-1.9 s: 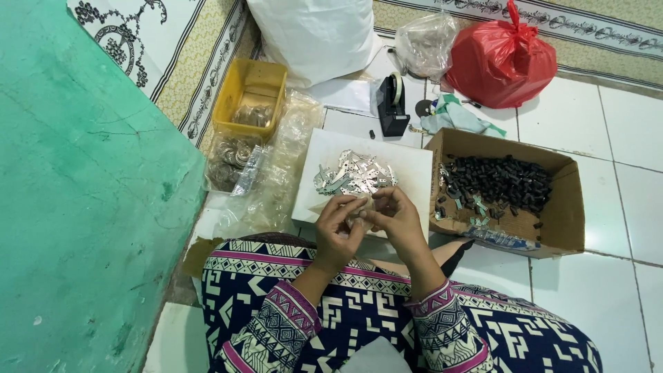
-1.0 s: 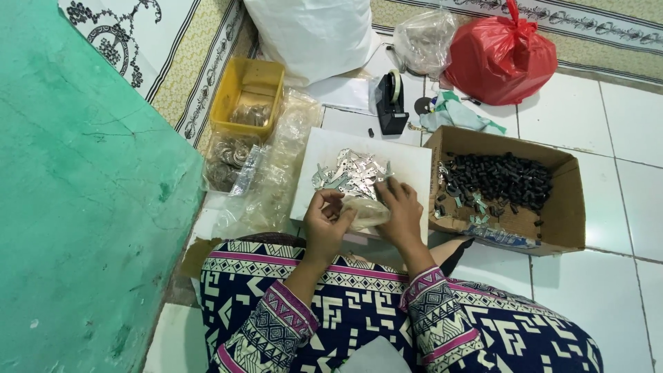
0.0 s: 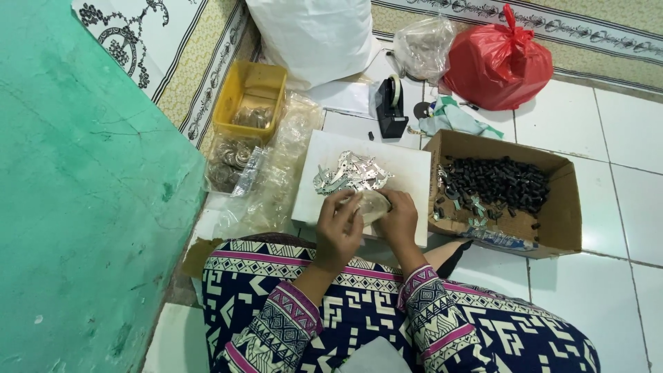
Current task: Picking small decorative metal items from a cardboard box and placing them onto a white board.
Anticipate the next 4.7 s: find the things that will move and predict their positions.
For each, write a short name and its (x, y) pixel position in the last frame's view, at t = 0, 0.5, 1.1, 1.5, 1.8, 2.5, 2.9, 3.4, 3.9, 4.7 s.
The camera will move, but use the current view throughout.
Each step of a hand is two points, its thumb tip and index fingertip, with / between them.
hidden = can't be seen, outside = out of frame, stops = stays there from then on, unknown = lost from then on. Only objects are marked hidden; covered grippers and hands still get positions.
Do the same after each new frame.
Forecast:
small clear plastic bag: (370, 205) (362, 204) (364, 211) (361, 212) (356, 210) (363, 207) (311, 195) (319, 190) (362, 207) (360, 196)
flat metal ornament: hidden (394, 192) (378, 186) (372, 190) (352, 196) hidden hidden hidden hidden hidden
left hand: (359, 209)/(363, 194) (349, 204)/(340, 193) (357, 205)/(352, 204) (352, 203)/(341, 198) (344, 197)/(333, 195) (351, 210)/(352, 206) (291, 191)/(280, 189) (302, 189)/(291, 187) (344, 200)/(356, 199) (350, 199)/(352, 191)
right hand: (374, 205)/(378, 192) (387, 198)/(392, 188) (375, 190)/(384, 181) (368, 192)/(374, 186) (356, 204)/(361, 197) (367, 211)/(380, 194) (347, 197)/(349, 183) (334, 207)/(330, 191) (360, 202)/(362, 196) (377, 188)/(373, 179)

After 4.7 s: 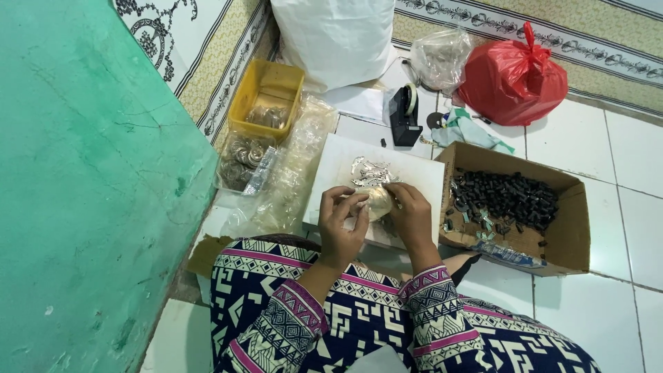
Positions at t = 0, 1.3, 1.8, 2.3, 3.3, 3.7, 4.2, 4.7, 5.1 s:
small clear plastic bag: (375, 202) (369, 211) (360, 200) (371, 204) (366, 200) (373, 199) (360, 195) stops
flat metal ornament: hidden hidden hidden hidden (399, 183) (379, 207) hidden hidden hidden
left hand: (364, 205)/(367, 197) (375, 218)/(375, 190) (353, 207)/(336, 184) (364, 208)/(346, 188) (356, 203)/(340, 189) (362, 201)/(351, 185) (357, 197)/(349, 186) (358, 197)/(345, 186) (347, 200)/(345, 193)
right hand: (389, 195)/(386, 185) (377, 216)/(375, 199) (376, 229)/(390, 194) (387, 216)/(395, 201) (410, 203)/(418, 190) (389, 220)/(388, 210) (368, 204)/(365, 187) (374, 203)/(382, 185) (381, 197)/(387, 176)

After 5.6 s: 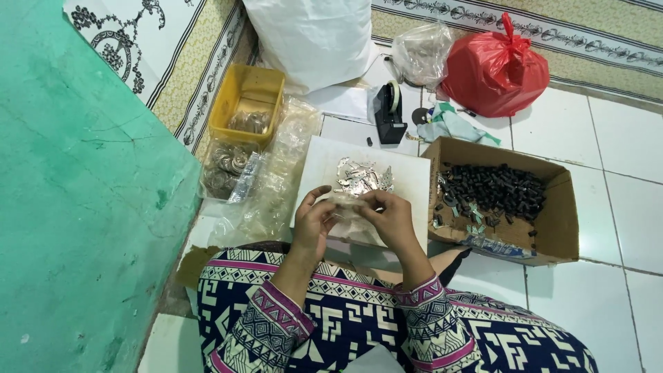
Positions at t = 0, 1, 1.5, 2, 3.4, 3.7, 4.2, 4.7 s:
flat metal ornament: hidden hidden hidden hidden (400, 177) (375, 194) (369, 209) hidden
left hand: (334, 205)/(331, 187) (326, 204)/(334, 187) (330, 203)/(334, 186) (341, 209)/(348, 191) (353, 214)/(347, 187) (352, 212)/(345, 185) (355, 219)/(358, 191) (349, 215)/(354, 190)
right hand: (359, 212)/(359, 200) (369, 193)/(372, 183) (361, 214)/(363, 194) (371, 211)/(374, 196) (401, 189)/(406, 181) (383, 205)/(385, 191) (368, 218)/(366, 206) (365, 214)/(364, 208)

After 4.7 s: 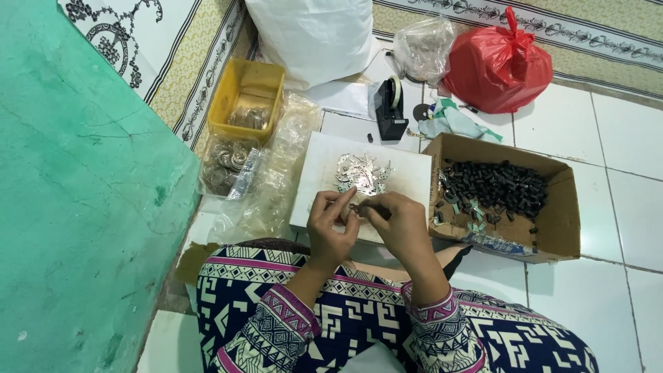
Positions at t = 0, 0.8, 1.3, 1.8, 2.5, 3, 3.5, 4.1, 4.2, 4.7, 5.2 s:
small clear plastic bag: (356, 207) (357, 197) (362, 200) (346, 195) (364, 203) (361, 201) (358, 202) (357, 198) (356, 197) (359, 201) (370, 202)
flat metal ornament: hidden hidden hidden hidden hidden hidden (386, 203) (379, 192) (366, 195) hidden hidden
left hand: (351, 212)/(357, 187) (344, 206)/(346, 182) (343, 208)/(343, 195) (328, 199)/(324, 194) (348, 205)/(345, 197) (347, 203)/(343, 200) (345, 197)/(341, 196) (343, 199)/(343, 202) (344, 199)/(344, 203) (344, 203)/(340, 196) (360, 203)/(359, 200)
right hand: (368, 212)/(367, 205) (367, 204)/(373, 190) (384, 188)/(386, 176) (380, 215)/(383, 200) (384, 209)/(391, 197) (373, 209)/(387, 196) (381, 206)/(386, 200) (381, 196)/(387, 189) (368, 200)/(370, 192) (372, 202)/(376, 182) (380, 187)/(384, 166)

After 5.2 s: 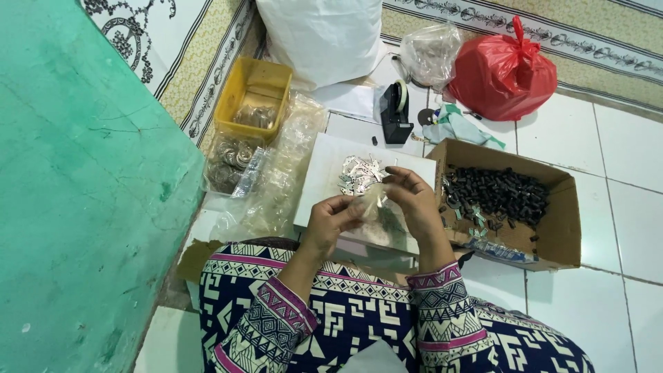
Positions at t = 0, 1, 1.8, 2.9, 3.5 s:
small clear plastic bag: (374, 204) (365, 201) stops
flat metal ornament: hidden (387, 198) (410, 182) (371, 197) hidden
left hand: (364, 204)/(362, 202) (351, 196)/(349, 199) (351, 197)/(348, 198) (354, 199)/(353, 201) (353, 201)/(354, 201)
right hand: (384, 189)/(388, 168) (376, 201)/(381, 187) (406, 186)/(414, 174) (366, 209)/(368, 183) (364, 208)/(359, 194)

